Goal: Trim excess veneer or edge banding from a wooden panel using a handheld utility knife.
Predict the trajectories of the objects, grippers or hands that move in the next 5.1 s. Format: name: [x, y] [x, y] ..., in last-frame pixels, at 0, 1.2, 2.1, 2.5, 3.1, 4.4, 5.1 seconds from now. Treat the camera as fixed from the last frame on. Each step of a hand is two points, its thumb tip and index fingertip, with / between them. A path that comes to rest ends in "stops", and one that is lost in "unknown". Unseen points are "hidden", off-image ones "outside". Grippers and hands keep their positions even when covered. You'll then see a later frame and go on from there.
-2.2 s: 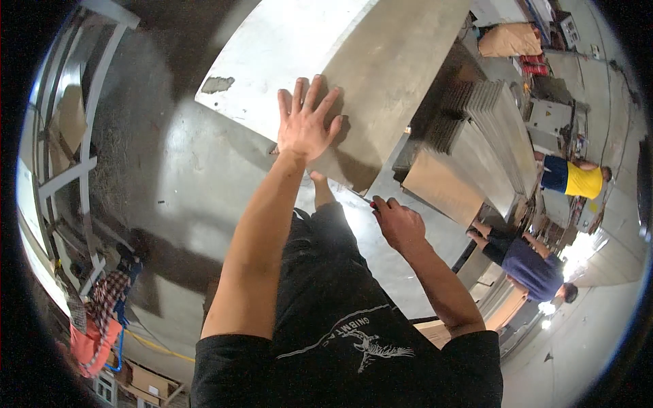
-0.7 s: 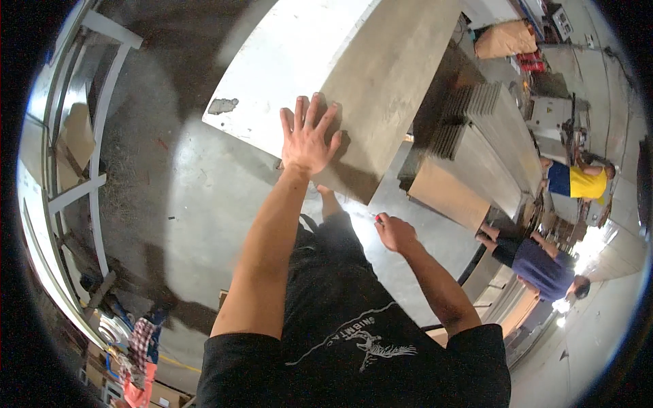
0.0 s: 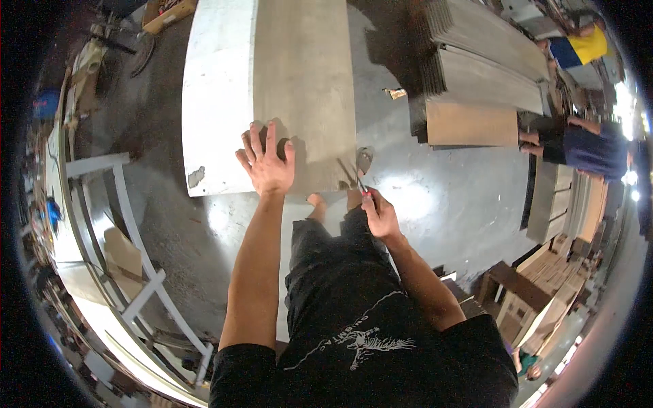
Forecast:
red and black utility knife: [364, 191] [360, 144] [364, 138] [357, 67] outside outside outside
left hand: [288, 142]/[270, 122] [286, 150]/[271, 124] [284, 133]/[258, 118] [285, 140]/[259, 122] [281, 145]/[257, 135] [273, 9]/[251, 12] outside
right hand: [363, 195]/[365, 189] [357, 148]/[363, 136] [361, 143]/[367, 132] [353, 67]/[359, 61] outside outside outside

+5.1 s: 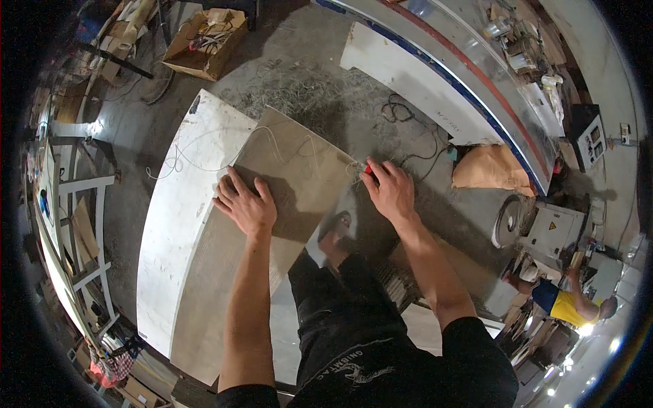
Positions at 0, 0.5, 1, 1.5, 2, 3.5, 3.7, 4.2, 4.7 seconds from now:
red and black utility knife: [367, 169] [372, 164] [295, 117] [298, 114] [262, 80] [286, 90] [289, 94] [294, 94] [313, 90]
left hand: [256, 179]/[228, 166] [257, 182]/[226, 170] [260, 187]/[228, 173] [270, 186]/[238, 173] [268, 192]/[235, 177] [244, 160]/[220, 163] [245, 159]/[220, 161] [249, 159]/[222, 161] [248, 165]/[221, 165]
right hand: [365, 175]/[371, 158] [373, 171]/[372, 153] [296, 123]/[295, 110] [296, 119]/[295, 106] [262, 80]/[265, 73] [295, 90]/[285, 90] [296, 90]/[289, 90] [297, 91]/[298, 84] [316, 89]/[318, 88]

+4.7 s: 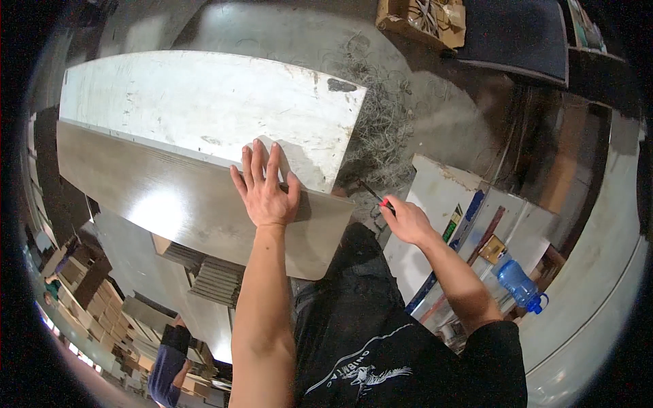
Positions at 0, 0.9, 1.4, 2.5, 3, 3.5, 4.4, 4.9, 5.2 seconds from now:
red and black utility knife: [385, 202] [369, 193] [381, 204] [404, 201] [358, 222] [382, 226] [344, 295] [278, 287] [345, 306]
left hand: [288, 174]/[276, 143] [286, 172]/[275, 143] [286, 173]/[277, 142] [294, 160]/[281, 134] [282, 160]/[270, 132] [289, 158]/[274, 128] [315, 175]/[318, 149] [318, 175]/[320, 143] [321, 178]/[322, 144]
right hand: [386, 210]/[388, 204] [367, 200]/[358, 191] [379, 204]/[369, 202] [364, 165]/[376, 172] [360, 186]/[360, 178] [342, 226]/[334, 218] [319, 283]/[316, 277] [267, 266]/[274, 259] [330, 280]/[338, 271]

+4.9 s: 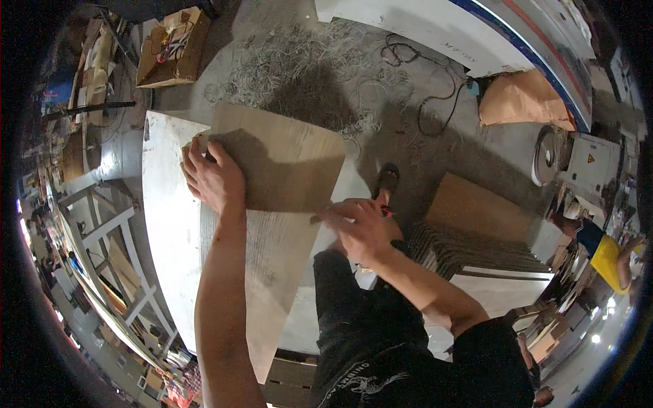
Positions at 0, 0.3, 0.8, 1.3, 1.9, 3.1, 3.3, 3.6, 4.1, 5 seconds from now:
red and black utility knife: [382, 211] [411, 109] [401, 68] [447, 145] [423, 225] [367, 254] [356, 272] [341, 294] [302, 354] [292, 373]
left hand: [212, 141]/[194, 140] [214, 139]/[193, 138] [220, 140]/[199, 138] [230, 135]/[199, 117] [381, 257]/[391, 243] [245, 253]/[231, 229] [247, 324]/[234, 308] [246, 337]/[232, 323] [245, 335]/[234, 325] [253, 348]/[247, 343]
right hand: [342, 217]/[323, 206] [354, 130]/[326, 116] [370, 129]/[353, 139] [415, 178]/[393, 177] [423, 215]/[427, 204] [337, 230]/[330, 221] [340, 203]/[333, 191] [311, 277]/[297, 275] [281, 354]/[271, 352] [275, 369]/[270, 367]

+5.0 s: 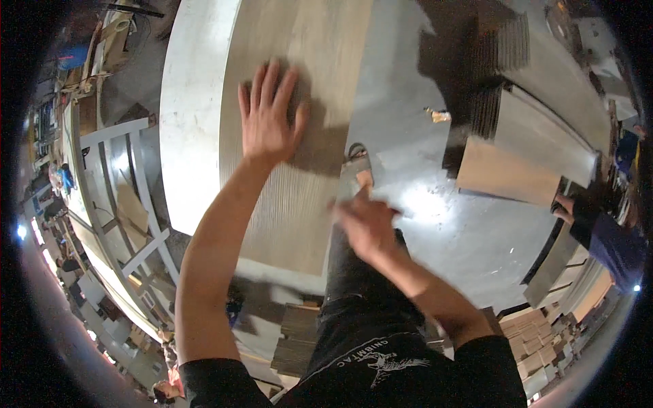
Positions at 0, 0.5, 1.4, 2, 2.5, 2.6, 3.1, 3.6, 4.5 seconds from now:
long wood-grain panel: [296, 92] [296, 92] [296, 92] [296, 92] [296, 92] [296, 92] [296, 92] outside outside
red and black utility knife: [386, 211] [366, 285] [391, 296] [444, 196] [512, 104] [518, 85] [506, 6] outside hidden
left hand: [300, 102]/[291, 67] [281, 175]/[273, 144] [329, 245]/[333, 218] [340, 133]/[329, 87] [349, 8]/outside outside outside outside outside
right hand: [344, 214]/[334, 204] [332, 292]/[317, 291] [382, 268]/[384, 257] [435, 207]/[431, 199] [513, 108]/[505, 104] [520, 87]/[512, 83] [508, 5]/[503, 6] outside unknown

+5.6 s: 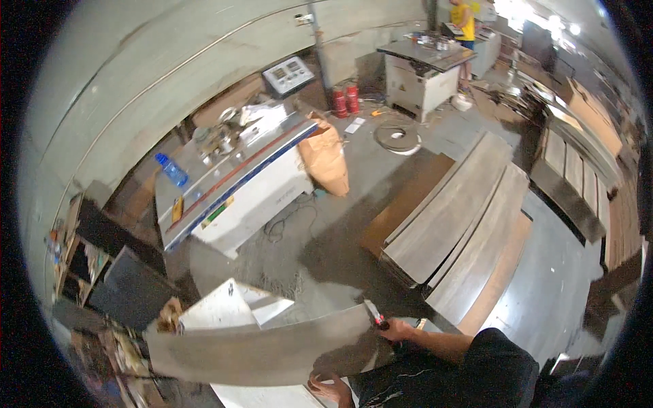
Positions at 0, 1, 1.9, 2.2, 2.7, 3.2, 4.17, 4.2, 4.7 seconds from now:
long wood-grain panel: [270, 355] [304, 394] outside outside outside stops
red and black utility knife: [380, 320] [403, 341] outside outside outside outside outside outside outside
left hand: [327, 373]/[313, 374] [393, 405]/[394, 397] outside outside outside outside outside outside outside
right hand: [376, 329]/[387, 326] [403, 354]/[400, 343] outside outside outside outside outside outside outside

